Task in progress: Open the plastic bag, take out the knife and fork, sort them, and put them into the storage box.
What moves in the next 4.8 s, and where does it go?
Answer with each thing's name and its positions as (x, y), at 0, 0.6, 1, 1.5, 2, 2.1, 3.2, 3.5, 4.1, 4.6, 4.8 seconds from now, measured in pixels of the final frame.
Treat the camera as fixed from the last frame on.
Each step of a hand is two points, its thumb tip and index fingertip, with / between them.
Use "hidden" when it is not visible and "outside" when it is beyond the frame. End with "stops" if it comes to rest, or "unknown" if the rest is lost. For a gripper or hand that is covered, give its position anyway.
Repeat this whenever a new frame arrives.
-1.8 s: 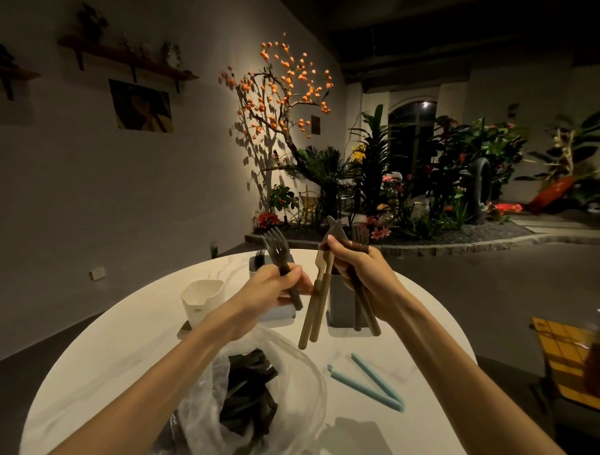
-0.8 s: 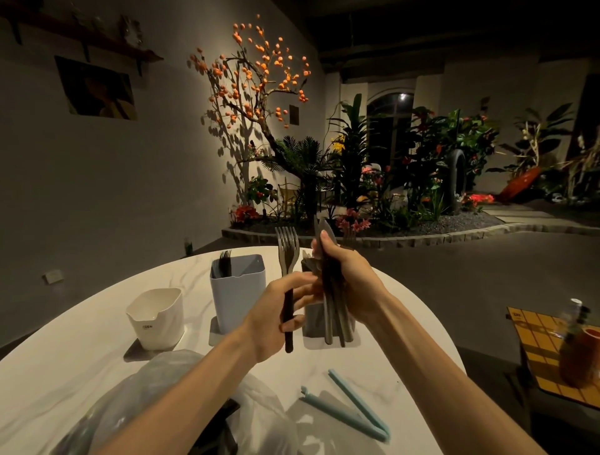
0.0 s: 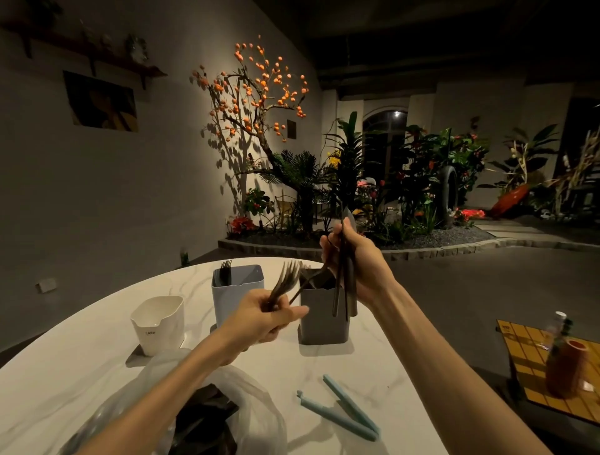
clear plastic bag of cutlery: (192, 413) (192, 413) (192, 413) (192, 413) (192, 413) (192, 413) (192, 413) (192, 413) outside outside outside
bunch of dark plastic forks: (272, 300) (282, 276) (282, 259) (266, 270) (254, 265) (246, 268) (212, 274) (212, 274) hidden hidden hidden
bunch of dark plastic knives: (348, 265) (337, 260) (337, 231) (309, 269) hidden hidden hidden hidden hidden hidden hidden
bunch of dark plastic knives: hidden hidden hidden hidden hidden hidden hidden hidden outside (198, 416) (181, 407)
left hand: (306, 307)/(290, 321) (303, 259)/(316, 263) (299, 244)/(306, 258) (288, 262)/(277, 281) (279, 261)/(263, 275) (268, 258)/(255, 270) (199, 271)/(205, 265) (192, 268)/(198, 259) (179, 431)/(197, 430) (159, 431)/(184, 387) (188, 382)/(208, 362)
right hand: (340, 223)/(330, 232) (326, 221)/(317, 240) (319, 201)/(329, 223) (295, 245)/(300, 261) (258, 205)/(247, 209) (247, 214)/(238, 220) (214, 249)/(224, 250) (220, 239)/(219, 242) outside (195, 419)/(186, 413) (181, 396)/(173, 388)

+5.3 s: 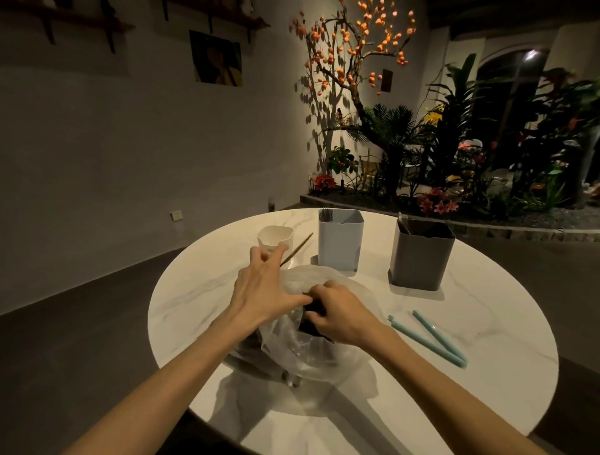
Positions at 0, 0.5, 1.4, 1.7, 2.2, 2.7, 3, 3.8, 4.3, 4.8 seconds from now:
bunch of dark plastic knives: (286, 259) (270, 270) (267, 252) (315, 205) (368, 247) (362, 243) (362, 244) (336, 247) (306, 235) (227, 231)
small clear plastic utensil: hidden hidden hidden hidden hidden hidden hidden (367, 190) (365, 201) (281, 213)
left hand: (310, 296)/(290, 249) (265, 290)/(266, 296) (303, 254)/(299, 243) (355, 217)/(353, 221) (407, 236)/(401, 247) (386, 209)/(398, 253) (384, 213)/(388, 257) (365, 221)/(363, 255) (322, 211)/(338, 223) (238, 213)/(247, 218)
right hand: (307, 311)/(307, 300) (288, 320)/(298, 310) (344, 279)/(339, 279) (382, 240)/(378, 246) (411, 207)/(399, 191) (394, 190)/(386, 184) (385, 191)/(372, 180) (383, 166)/(385, 159) (366, 180)/(362, 179) (285, 203)/(285, 202)

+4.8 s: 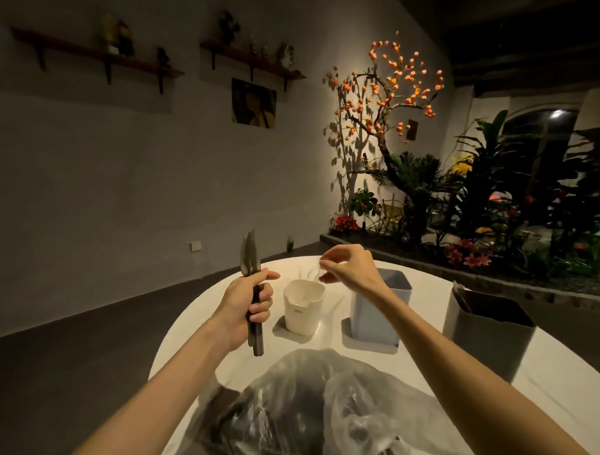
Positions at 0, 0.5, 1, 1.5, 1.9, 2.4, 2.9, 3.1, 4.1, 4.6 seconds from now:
bunch of dark plastic knives: (253, 293) (251, 307) (252, 308) (310, 288) (395, 285) (446, 306) (480, 300) (501, 288) (483, 292) hidden
small clear plastic utensil: (315, 274) (294, 285) hidden hidden hidden hidden hidden hidden hidden hidden
left hand: (268, 272)/(277, 279) (266, 288)/(274, 296) (268, 287)/(277, 296) (329, 270)/(329, 283) (408, 269)/(426, 284) (473, 287)/(481, 295) (503, 284)/(503, 306) (513, 282)/(518, 299) (447, 291)/(452, 288) (445, 285)/(449, 286)
right hand: (321, 262)/(321, 261) (295, 283)/(292, 279) (295, 283)/(295, 278) (298, 243)/(293, 234) (403, 217)/(402, 185) (459, 233)/(447, 218) (505, 240)/(471, 243) (511, 236)/(497, 244) (470, 251)/(457, 263) (511, 252)/(487, 266)

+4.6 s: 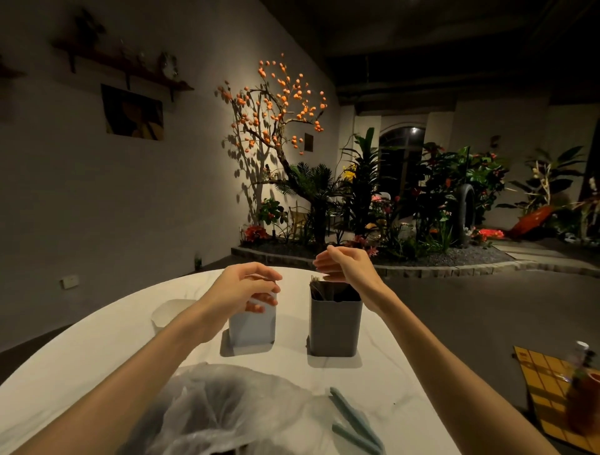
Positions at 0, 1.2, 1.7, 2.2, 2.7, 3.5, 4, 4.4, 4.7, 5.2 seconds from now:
clear plastic bag of cutlery: (230, 413) (195, 442) (196, 442) (208, 434) (189, 431) outside stops
bunch of dark plastic forks: hidden hidden hidden (198, 413) (210, 351) (119, 346) (121, 332) (141, 351) (179, 356) (176, 354)
bunch of dark plastic knives: hidden hidden hidden hidden hidden (181, 453) (192, 364) (243, 313) (223, 308) (251, 299)
left hand: (274, 282)/(279, 282) outside outside/(182, 423) (205, 419)/(207, 422) (222, 359)/(219, 353) (148, 297)/(157, 316) (120, 280)/(135, 290) (165, 301)/(184, 311) (214, 321)/(230, 331) (188, 306)/(214, 309)
right hand: (329, 246)/(316, 259) outside/(185, 434) (191, 442)/(189, 425) (203, 410)/(190, 396) (226, 336)/(223, 323) (162, 405)/(169, 394) (198, 372)/(185, 402) (249, 320)/(232, 345) (229, 318)/(218, 333) (232, 315)/(228, 332)

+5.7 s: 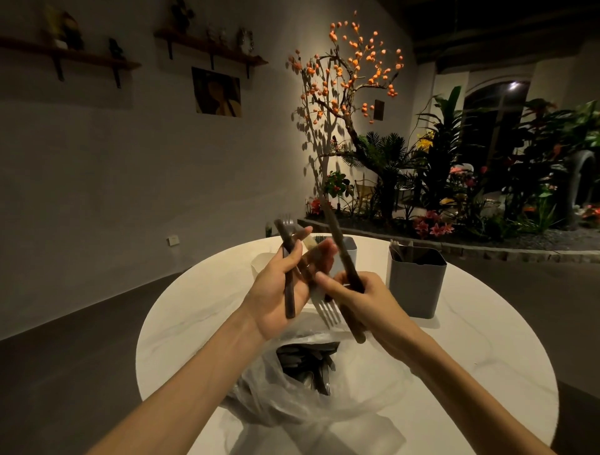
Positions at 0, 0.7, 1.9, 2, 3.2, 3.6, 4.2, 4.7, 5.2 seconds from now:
bunch of dark plastic forks: (295, 274) (318, 284) (328, 251) (341, 246) (355, 252) (350, 251) (353, 198) (330, 237) hidden
bunch of dark plastic knives: (345, 263) (367, 222) (379, 249) (383, 257) (412, 232) (400, 244) hidden hidden hidden
left hand: (301, 243)/(318, 231) (333, 260)/(353, 274) (367, 223)/(365, 237) (380, 226)/(380, 241) (374, 240)/(371, 253) (373, 242)/(366, 252) (337, 238)/(333, 232) (312, 247)/(314, 244) (315, 241)/(318, 237)
right hand: (318, 275)/(320, 296) (338, 233)/(336, 245) (358, 262)/(381, 289) (356, 267)/(376, 295) (400, 223)/(397, 235) (386, 206)/(386, 209) (348, 161)/(351, 182) (326, 209)/(319, 220) (333, 204)/(321, 216)

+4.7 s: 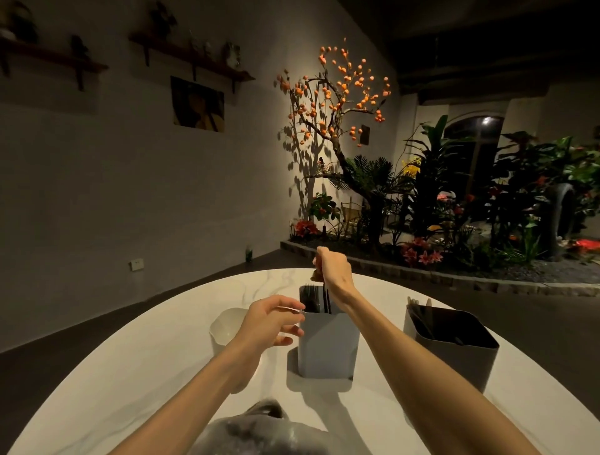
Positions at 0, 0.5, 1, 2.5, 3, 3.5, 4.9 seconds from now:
clear plastic bag of cutlery: (267, 434) (267, 434) (267, 434) outside outside outside outside
left hand: (301, 313)/(303, 308) (309, 317)/(312, 310) outside outside outside outside (329, 399)/(350, 410)
right hand: (320, 252)/(311, 267) (335, 252)/(316, 269) outside outside outside outside (526, 266)/(494, 262)

